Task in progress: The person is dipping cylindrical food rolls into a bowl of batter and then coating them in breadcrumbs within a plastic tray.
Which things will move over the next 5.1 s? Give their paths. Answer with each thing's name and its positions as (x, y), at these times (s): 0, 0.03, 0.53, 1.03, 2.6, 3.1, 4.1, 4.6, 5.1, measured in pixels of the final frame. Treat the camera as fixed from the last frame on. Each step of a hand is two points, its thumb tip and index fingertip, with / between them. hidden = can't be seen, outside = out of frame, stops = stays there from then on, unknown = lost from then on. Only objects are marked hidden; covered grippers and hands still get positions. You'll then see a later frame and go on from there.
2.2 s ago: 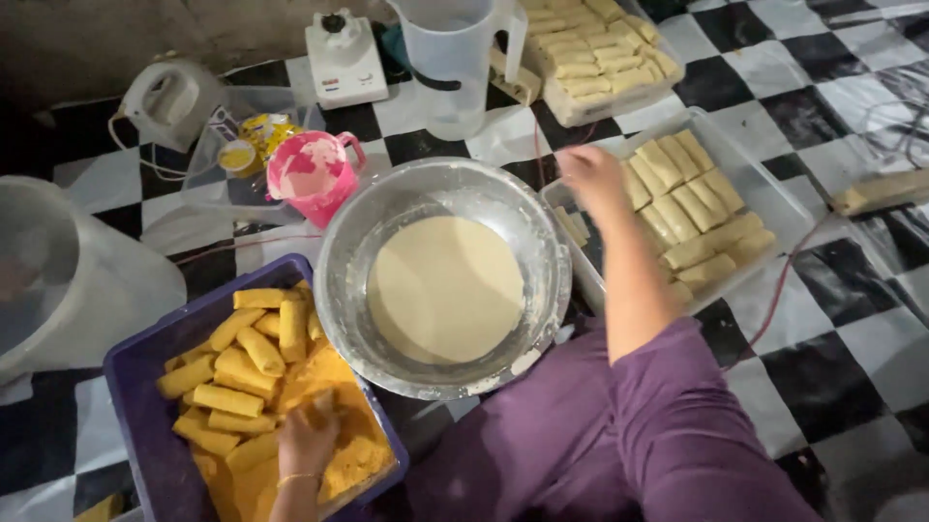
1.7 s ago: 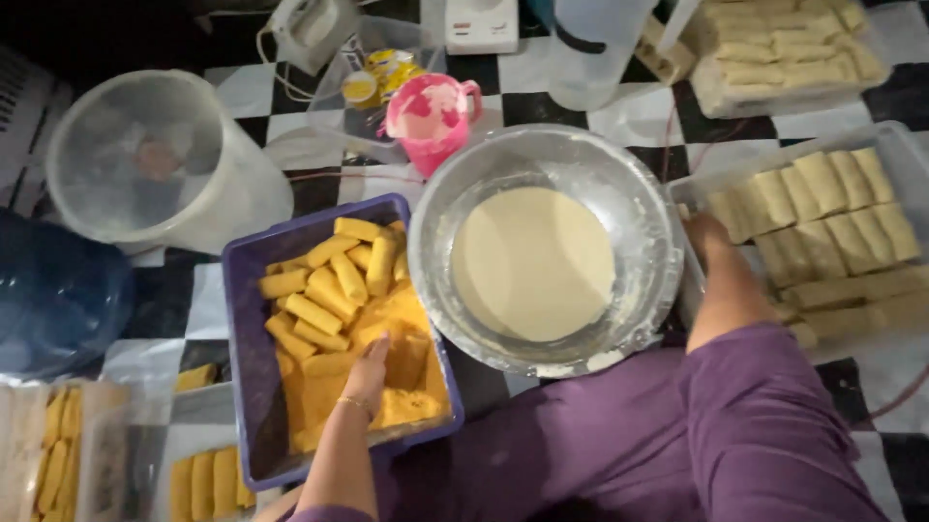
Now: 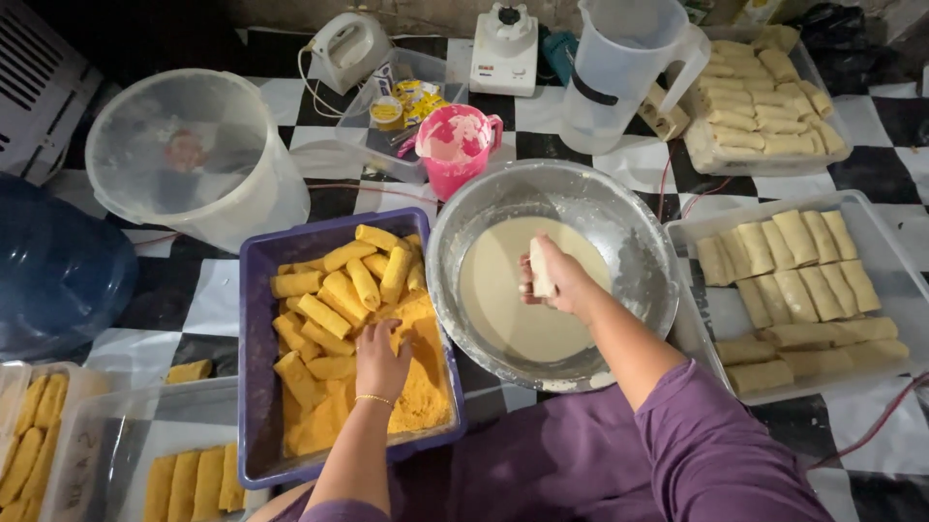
cylindrical food roll: (541, 267) (539, 268) (514, 272) (424, 363) (303, 320) (293, 316) stops
cylindrical food roll: hidden hidden hidden hidden (710, 228) (535, 289) (551, 265) (527, 300) (405, 398)
left hand: (408, 346)/(399, 324) (409, 349)/(401, 327) (418, 403)/(398, 385) (409, 377)/(417, 370) (331, 342)/(307, 343) (365, 383)/(356, 374) (414, 376)/(399, 358) (427, 395)/(406, 374) (375, 361)/(393, 371)
right hand: (532, 236)/(524, 261) (534, 237)/(523, 261) (504, 283)/(507, 246) (460, 307)/(453, 301) (729, 217)/(729, 210) (537, 291)/(541, 284) (529, 253)/(531, 261) (524, 260)/(512, 278) (419, 383)/(403, 373)

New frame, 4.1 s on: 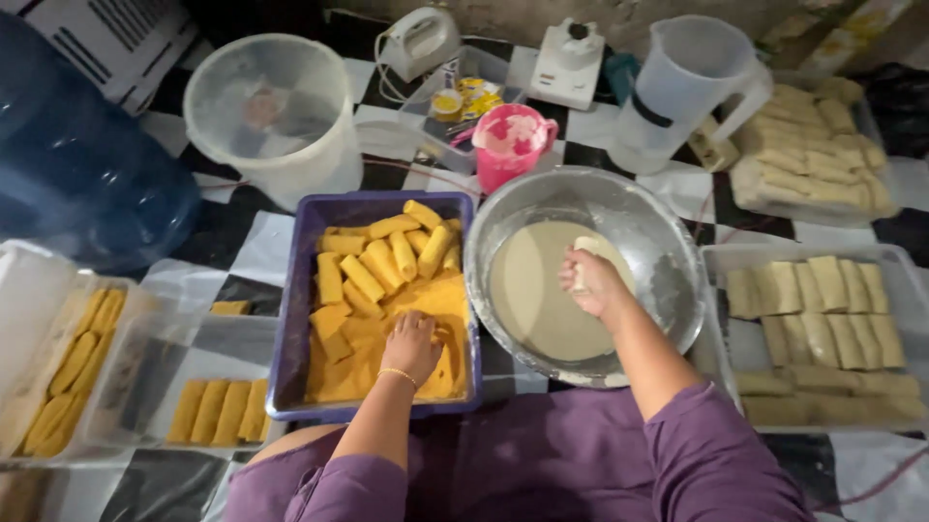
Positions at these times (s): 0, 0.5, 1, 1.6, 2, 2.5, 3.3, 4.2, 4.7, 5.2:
cylindrical food roll: (592, 258) (568, 283) (444, 352) (415, 342) (439, 346) (445, 340) (347, 271) (354, 365) stops
cylindrical food roll: hidden hidden hidden hidden hidden hidden (579, 285) (566, 252) (452, 333) (436, 323)
left hand: (440, 346)/(428, 327) (449, 366)/(431, 345) (405, 326)/(419, 341) (426, 337)/(409, 350) (436, 316)/(438, 324) (447, 356)/(441, 329) (364, 285)/(326, 276) (447, 380)/(429, 357) (454, 346)/(443, 333) (442, 312)/(429, 315)
right hand: (569, 248)/(570, 256) (566, 251)/(550, 267) (452, 345)/(438, 333) (760, 295)/(760, 302) (713, 328)/(712, 338) (715, 329)/(720, 342) (576, 292)/(580, 287) (548, 272)/(564, 243) (528, 271)/(522, 266) (707, 325)/(711, 339)

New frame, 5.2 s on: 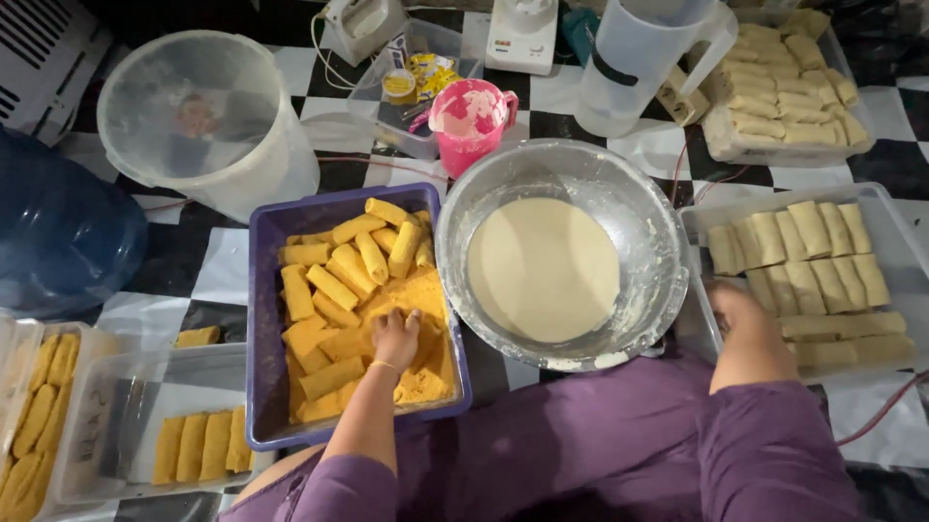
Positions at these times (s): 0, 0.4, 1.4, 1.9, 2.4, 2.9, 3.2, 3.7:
cylindrical food roll: (411, 326) (424, 341) (316, 308) (331, 294) stops
cylindrical food roll: hidden hidden (547, 266) (548, 265) (422, 359) (403, 340) (412, 348) (424, 336)
left hand: (416, 313)/(405, 317) (431, 354)/(414, 342) (351, 298)/(298, 282) (428, 347)/(416, 318) (386, 310)/(405, 340) (406, 313)/(400, 328) (401, 312)/(413, 314) (422, 349)/(419, 325)
right hand: (687, 290)/(693, 304) (714, 274)/(717, 282) (532, 251)/(529, 250) (529, 249)/(530, 256) (457, 316)/(452, 312) (746, 276)/(746, 279) (698, 275)/(689, 281) (643, 242)/(641, 248)

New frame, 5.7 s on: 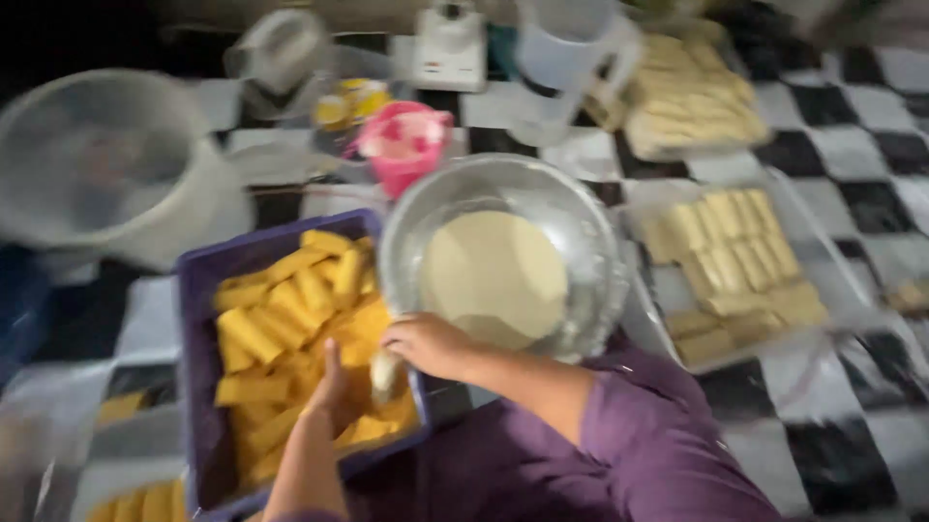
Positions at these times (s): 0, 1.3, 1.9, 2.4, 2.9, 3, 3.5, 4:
cylindrical food roll: (385, 373) (384, 355) (229, 342) (268, 309) stops
cylindrical food roll: hidden (651, 195) (484, 275) (480, 283) (379, 367) (371, 361) (359, 354) (381, 357)
left hand: (320, 352)/(363, 373) (370, 376)/(377, 347) (262, 346)/(218, 348) (397, 420)/(369, 375) (330, 352)/(358, 368) (345, 354)/(381, 370) (355, 345)/(355, 351) (387, 369)/(375, 369)
right hand: (398, 347)/(385, 344) (652, 194)/(657, 181) (485, 284)/(482, 267) (464, 268)/(464, 271) (392, 353)/(376, 345) (399, 317)/(391, 316) (679, 219)/(696, 210) (712, 193)/(711, 194)

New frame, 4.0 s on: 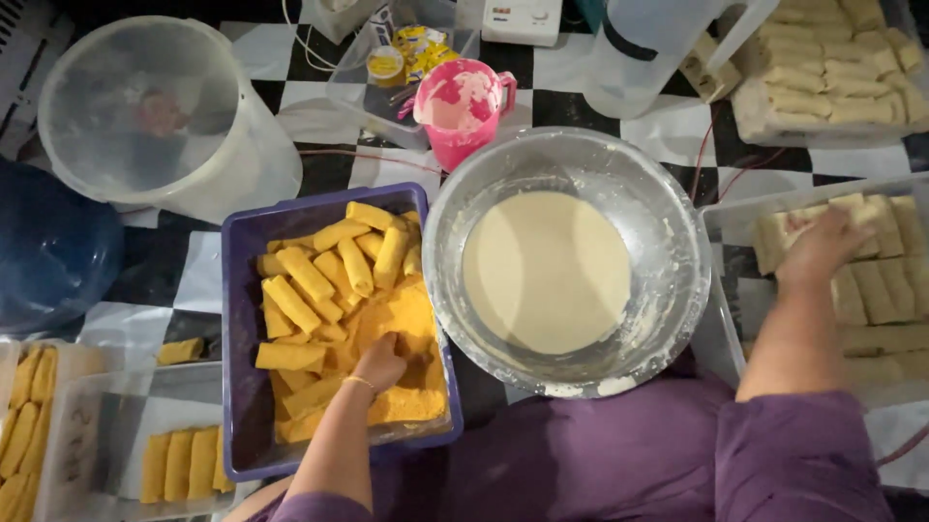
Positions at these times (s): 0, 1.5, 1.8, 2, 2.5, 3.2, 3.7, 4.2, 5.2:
cylindrical food roll: (411, 345) (329, 252) stops
cylindrical food roll: (807, 222) (431, 355) (383, 338) (381, 336) (411, 344) (314, 304) (310, 284) stops
cylindrical food roll: hidden hidden hidden hidden hidden (557, 264) (562, 263) (436, 353) (430, 352)
left hand: (416, 357)/(405, 353) (392, 332)/(416, 342) (407, 358)/(393, 350) (394, 328)/(382, 332) (417, 362)/(402, 358) (331, 309)/(309, 313) (424, 356)/(408, 330) (393, 326)/(422, 344) (432, 365)/(427, 342)
right hand: (844, 211)/(843, 211) (448, 344)/(434, 335) (616, 230)/(612, 217) (831, 283)/(855, 278) (886, 300)/(895, 302) (556, 277)/(558, 260) (549, 259)/(545, 255) (465, 334)/(450, 321) (859, 295)/(876, 304)

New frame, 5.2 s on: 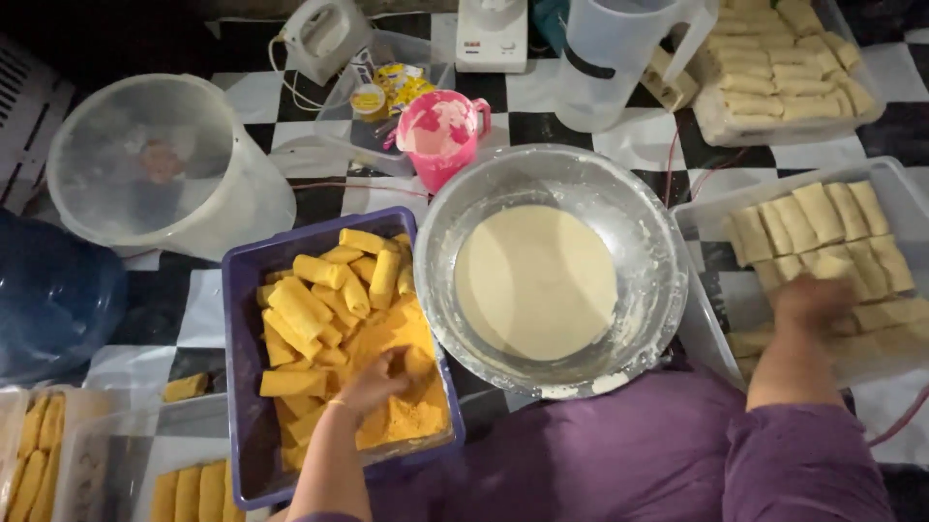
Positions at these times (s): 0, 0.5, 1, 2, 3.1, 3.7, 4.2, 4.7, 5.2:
cylindrical food roll: (417, 362) (414, 342) (360, 273) stops
cylindrical food roll: (827, 268) (571, 238) (537, 276) hidden (412, 349) (282, 367) (301, 391) stops
cylindrical food roll: hidden hidden hidden hidden (734, 194) (533, 271) (536, 267) (420, 365) (408, 353)
left hand: (416, 372)/(411, 351) (413, 362)/(403, 344) (364, 325)/(356, 319) unknown
right hand: (813, 272)/(829, 279) (575, 257)/(580, 241) (530, 266)/(526, 262) (465, 299)/(453, 296) (732, 196)/(735, 185) (525, 260)/(525, 257) (520, 262)/(516, 249) (504, 258)/(496, 253) (742, 228)/(763, 226)

